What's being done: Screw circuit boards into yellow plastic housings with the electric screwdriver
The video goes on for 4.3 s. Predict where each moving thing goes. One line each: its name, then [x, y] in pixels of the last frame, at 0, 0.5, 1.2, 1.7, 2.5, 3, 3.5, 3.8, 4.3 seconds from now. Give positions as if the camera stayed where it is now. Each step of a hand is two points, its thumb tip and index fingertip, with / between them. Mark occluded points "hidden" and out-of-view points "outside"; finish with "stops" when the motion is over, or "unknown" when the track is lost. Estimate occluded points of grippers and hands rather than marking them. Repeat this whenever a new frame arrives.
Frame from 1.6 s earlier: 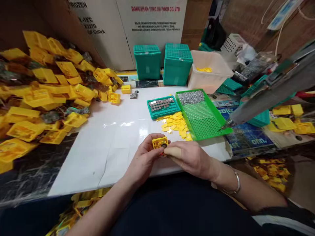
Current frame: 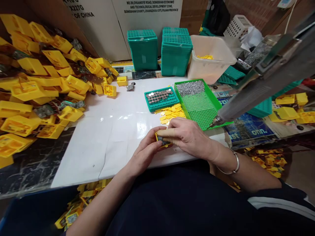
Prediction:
grey electric screwdriver: [268, 75] [268, 75] [268, 75] [268, 75] [268, 75] [268, 75] [268, 75] [268, 45] [235, 62]
yellow plastic housing: [163, 138] [162, 138] [166, 139] [166, 139] [165, 137] [165, 137] [167, 138] [177, 138] [177, 137]
small green and brown circuit board: [163, 139] [162, 138] [166, 139] [166, 139] [166, 137] [165, 137] [167, 138] [177, 138] [177, 137]
left hand: [162, 142]/[166, 129] [161, 140]/[165, 131] [163, 140]/[167, 130] [165, 138]/[169, 130] [164, 137]/[167, 129] [165, 136]/[167, 131] [166, 134]/[168, 130] [177, 134]/[177, 131] [178, 133]/[179, 131]
right hand: [162, 137]/[159, 137] [162, 138]/[159, 126] [167, 135]/[163, 125] [168, 135]/[163, 126] [170, 135]/[166, 131] [168, 134]/[169, 135] [236, 106]/[279, 74] [224, 85]/[227, 73] [210, 76]/[208, 79]

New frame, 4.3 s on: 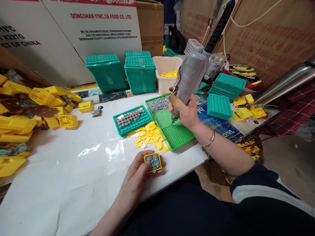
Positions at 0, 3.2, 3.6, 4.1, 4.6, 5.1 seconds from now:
grey electric screwdriver: [188, 82] hidden [199, 80] stops
yellow plastic housing: [153, 163] [154, 162] [130, 172] [120, 180] [118, 170] [121, 170]
small green and brown circuit board: [153, 163] [154, 162] [129, 171] hidden hidden hidden
left hand: [152, 159]/[154, 153] [154, 158]/[155, 151] [138, 169]/[133, 157] [114, 173]/[125, 167] [126, 177]/[118, 161] [131, 173]/[123, 158]
right hand: [169, 97]/[171, 98] [152, 151]/[144, 134] [177, 131]/[165, 112] [137, 118]/[139, 120] [117, 159]/[117, 159] [126, 168]/[127, 166]

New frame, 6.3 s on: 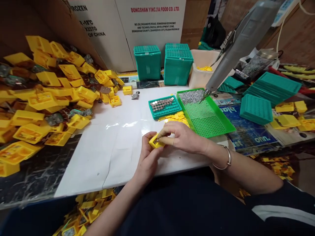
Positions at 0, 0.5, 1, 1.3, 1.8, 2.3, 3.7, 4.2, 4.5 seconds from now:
yellow plastic housing: [157, 142] [159, 145] [156, 149] [154, 146] [158, 142] [164, 138] [170, 140] [172, 146] [178, 147]
small yellow battery cover: hidden hidden hidden hidden [166, 138] [169, 131] [172, 136] [176, 139] [178, 142]
left hand: [162, 146]/[157, 134] [163, 149]/[161, 137] [157, 143]/[159, 140] [155, 141]/[158, 138] [158, 138]/[160, 132] [164, 135]/[166, 130] [174, 144]/[174, 136] [176, 151]/[179, 144] [180, 144]/[179, 139]
right hand: [160, 139]/[159, 142] [159, 142]/[163, 135] [170, 120]/[169, 122] [167, 124]/[168, 128] [169, 138]/[167, 137] [171, 134]/[170, 134] [172, 139]/[167, 131] [171, 147]/[171, 141] [246, 116]/[234, 101]

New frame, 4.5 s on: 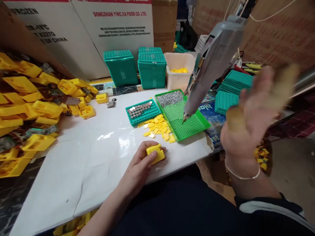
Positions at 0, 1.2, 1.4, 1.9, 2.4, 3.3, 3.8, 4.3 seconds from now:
grey electric screwdriver: [212, 66] [201, 77] [206, 70] [183, 82] [183, 91] [208, 70] [195, 70] [195, 70]
yellow plastic housing: [156, 154] [157, 149] [158, 148] [157, 148] [158, 149] hidden hidden hidden
yellow plastic housing: [88, 112] [88, 112] [88, 112] [88, 112] [88, 112] [88, 112] [93, 123] [122, 174]
small circuit board with wired round speaker: [72, 101] [72, 101] [72, 101] [72, 101] [72, 101] [72, 101] [101, 126] [127, 150]
left hand: [157, 151]/[158, 146] [161, 144]/[160, 141] [159, 144]/[159, 140] stops
right hand: [207, 117]/[196, 103] [182, 88]/[183, 95] [185, 83]/[184, 91] [158, 116]/[159, 112] [150, 125]/[155, 125] [195, 84]/[205, 69] unknown

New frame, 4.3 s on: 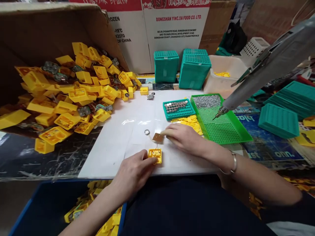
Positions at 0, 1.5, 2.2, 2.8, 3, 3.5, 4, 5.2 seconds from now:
yellow plastic housing: [155, 156] [172, 151] [180, 146] [176, 141] [172, 140] [171, 144] [172, 137] [174, 139]
small circuit board with wired round speaker: [158, 138] [175, 135] hidden hidden hidden [183, 139] [178, 151] [174, 153]
left hand: [152, 163]/[157, 162] [171, 157]/[171, 145] [186, 154]/[181, 141] [185, 145]/[175, 136] [179, 144]/[172, 135] [176, 148]/[172, 139] [175, 138]/[170, 131] [179, 138]/[173, 132]
right hand: [167, 136]/[160, 135] [187, 149]/[186, 149] [184, 148]/[185, 149] [182, 145]/[178, 144] [186, 145]/[180, 139] [187, 141]/[178, 134] [182, 159]/[175, 145] [187, 158]/[178, 155]

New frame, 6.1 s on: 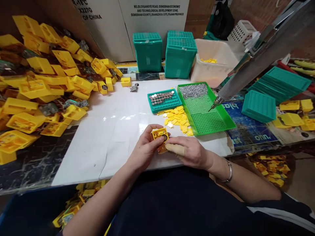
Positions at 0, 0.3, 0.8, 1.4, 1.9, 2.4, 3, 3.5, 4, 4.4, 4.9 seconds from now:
small circuit board with wired round speaker: [162, 147] [163, 139] [163, 138] [164, 136] [167, 132] [163, 147] [161, 146] [162, 148] [162, 150] [161, 151] [162, 146]
left hand: [167, 137]/[162, 129] [165, 137]/[166, 129] [160, 138]/[166, 128] [170, 144]/[166, 128] [165, 140]/[165, 129] [164, 138]/[165, 129] [163, 135]/[167, 130] [165, 140]/[168, 130] [167, 142]/[166, 133] [167, 144]/[166, 134] [164, 140]/[166, 132]
right hand: [174, 150]/[164, 149] [168, 139]/[161, 134] [168, 136]/[162, 133] [168, 134]/[163, 130] [170, 133]/[169, 127] [178, 154]/[168, 150] [173, 150]/[166, 147] [177, 153]/[167, 149] [177, 155]/[166, 153] [176, 157]/[165, 155] [171, 149]/[164, 143]

